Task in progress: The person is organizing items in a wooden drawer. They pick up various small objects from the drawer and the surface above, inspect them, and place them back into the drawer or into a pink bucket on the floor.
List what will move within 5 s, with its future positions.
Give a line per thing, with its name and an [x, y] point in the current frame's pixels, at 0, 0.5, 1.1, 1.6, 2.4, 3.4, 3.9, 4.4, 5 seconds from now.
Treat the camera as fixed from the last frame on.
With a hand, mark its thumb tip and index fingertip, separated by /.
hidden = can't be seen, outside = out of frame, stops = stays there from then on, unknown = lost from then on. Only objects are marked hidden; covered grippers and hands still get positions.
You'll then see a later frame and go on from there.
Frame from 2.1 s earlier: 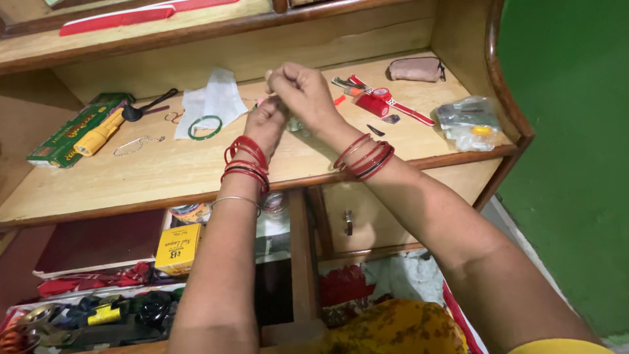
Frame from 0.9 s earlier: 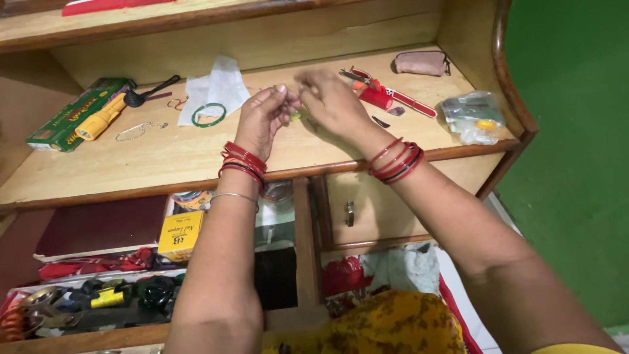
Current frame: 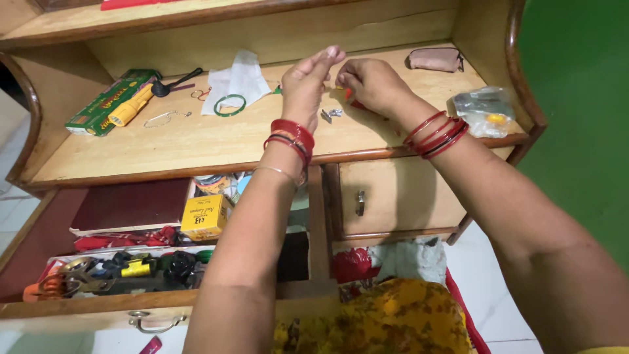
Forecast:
red and white wristwatch: [350, 94] [350, 117] [344, 114] [333, 111] [247, 147] [196, 228] [184, 226] [200, 241] [207, 236]
left hand: [331, 52]/[337, 51] [338, 73]/[335, 84] [315, 107]/[323, 99] [296, 121]/[291, 120] [244, 149]/[246, 149] [206, 227]/[212, 216] [194, 221]/[200, 209] [197, 218]/[206, 213] [222, 239]/[224, 240]
right hand: [345, 79]/[345, 81] [340, 82]/[337, 79] [343, 119]/[339, 110] [337, 103]/[333, 96] [268, 147]/[268, 132] [225, 191]/[223, 189] [215, 217]/[214, 193] [214, 222]/[222, 207] [219, 203]/[226, 191]

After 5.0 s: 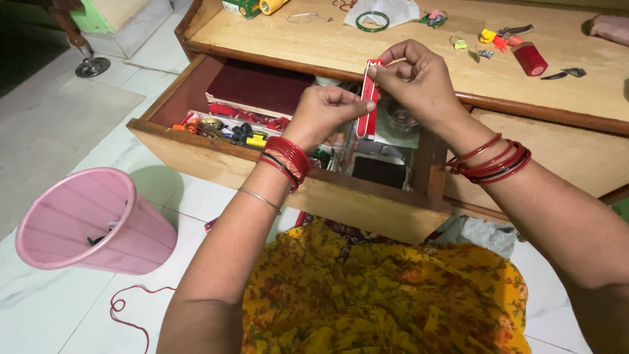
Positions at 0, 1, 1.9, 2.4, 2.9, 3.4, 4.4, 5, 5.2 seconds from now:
red and white wristwatch: [371, 90] [373, 125] [295, 111] [213, 94] [230, 91] [231, 88] hidden [206, 98] [202, 98]
left hand: [367, 106]/[363, 112] [349, 121]/[349, 117] [191, 81]/[195, 80] [82, 164]/[84, 167] [88, 197]/[90, 195] [88, 201]/[73, 193] [99, 196]/[93, 195] [93, 197]/[89, 197] [93, 197]/[90, 196]
right hand: [376, 71]/[384, 64] [376, 134]/[370, 114] [297, 116]/[287, 95] [221, 96]/[210, 74] [234, 94]/[225, 76] [240, 92]/[230, 73] [212, 102]/[208, 94] [221, 105]/[215, 95] [220, 99]/[215, 97]

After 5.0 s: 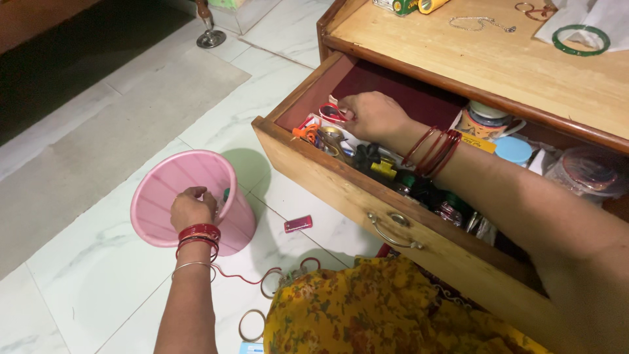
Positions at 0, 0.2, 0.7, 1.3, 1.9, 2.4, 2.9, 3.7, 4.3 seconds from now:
red and white wristwatch: [332, 113] [329, 112] [337, 114] [334, 117] [342, 120] [350, 126] [368, 117] [403, 101] [403, 101]
white tissue sheet: [588, 20] [588, 20] [588, 20] [588, 20] [588, 20] [588, 20] [588, 20] [588, 20] outside
left hand: [208, 194]/[204, 192] [208, 194]/[204, 192] [207, 195]/[204, 192] [196, 182]/[191, 171] [313, 105]/[314, 95] [330, 130]/[329, 113] [418, 78]/[417, 54] [575, 65]/[578, 37] [535, 3]/outside
right hand: [348, 123]/[342, 110] [349, 117]/[342, 113] [364, 129]/[347, 124] [365, 137]/[341, 123] [362, 146]/[361, 140] [353, 147]/[356, 141] [440, 97]/[438, 84] [605, 65]/[608, 26] outside

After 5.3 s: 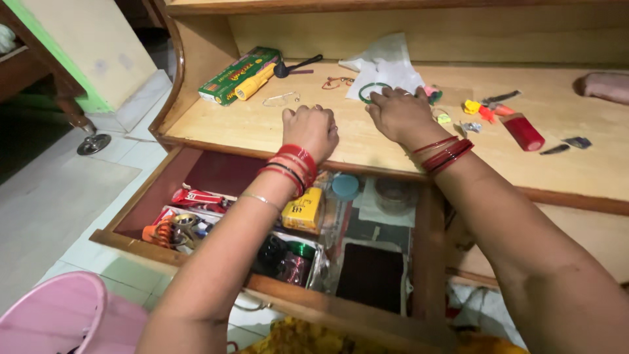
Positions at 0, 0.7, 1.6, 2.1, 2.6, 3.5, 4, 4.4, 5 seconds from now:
left hand: [332, 130]/[329, 131] [339, 140]/[338, 142] [291, 208]/[301, 204] [289, 211]/[303, 202] [288, 212]/[301, 203] [295, 218]/[307, 212] [297, 223]/[305, 210] [296, 222]/[304, 205] [296, 211]/[299, 198]
right hand: [371, 107]/[375, 99] [353, 151]/[347, 149] [324, 225]/[321, 220] [323, 234]/[314, 229] [334, 244]/[320, 245] [325, 248]/[324, 245] [327, 243]/[323, 239] [320, 242]/[313, 243] [313, 221]/[306, 212]

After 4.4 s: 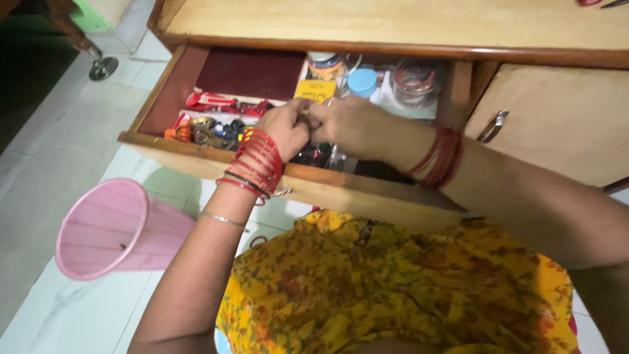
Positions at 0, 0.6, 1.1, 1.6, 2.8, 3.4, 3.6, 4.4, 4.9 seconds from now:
left hand: [302, 122]/[310, 105] [300, 111]/[303, 97] [363, 25]/[352, 6] outside outside outside outside outside outside
right hand: [328, 141]/[320, 143] [317, 115]/[310, 107] [377, 36]/[384, 22] outside outside outside outside outside outside

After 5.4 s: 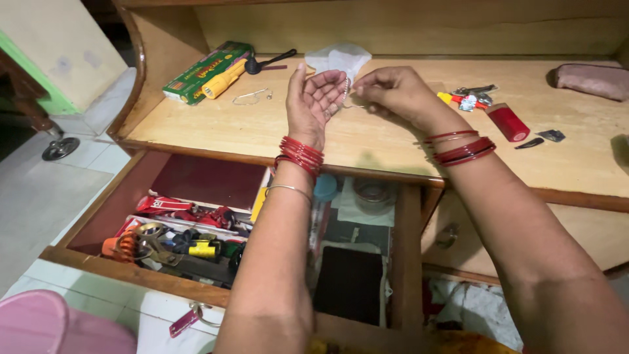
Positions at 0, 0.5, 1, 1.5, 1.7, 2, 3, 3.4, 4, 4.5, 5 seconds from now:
thin silver chain: [347, 95] [345, 99] [352, 91] [353, 90] [353, 90] [353, 91] [331, 110] [271, 103] [294, 96] stops
green ornament with pink flower: [401, 98] [401, 98] [401, 98] [401, 98] [401, 98] [401, 98] [401, 98] [401, 98] [428, 82] [407, 78] [394, 77]
left hand: [297, 66]/[335, 74] [321, 75]/[340, 70] [345, 92]/[348, 84] [344, 90]/[342, 79] [344, 89]/[342, 79] [342, 84]/[343, 82] [303, 89]/[300, 73] [307, 97]/[281, 81] [350, 101]/[348, 75] [398, 90]/[393, 79] [374, 81]/[377, 93]
right hand: [363, 91]/[357, 89] [354, 96]/[349, 90] [365, 82]/[357, 76] [368, 83]/[363, 75] [370, 82]/[364, 77] [369, 80]/[365, 83] [383, 77]/[381, 77] [431, 53]/[431, 54] [428, 91]/[422, 78] [407, 80]/[402, 82] [397, 89]/[396, 78]

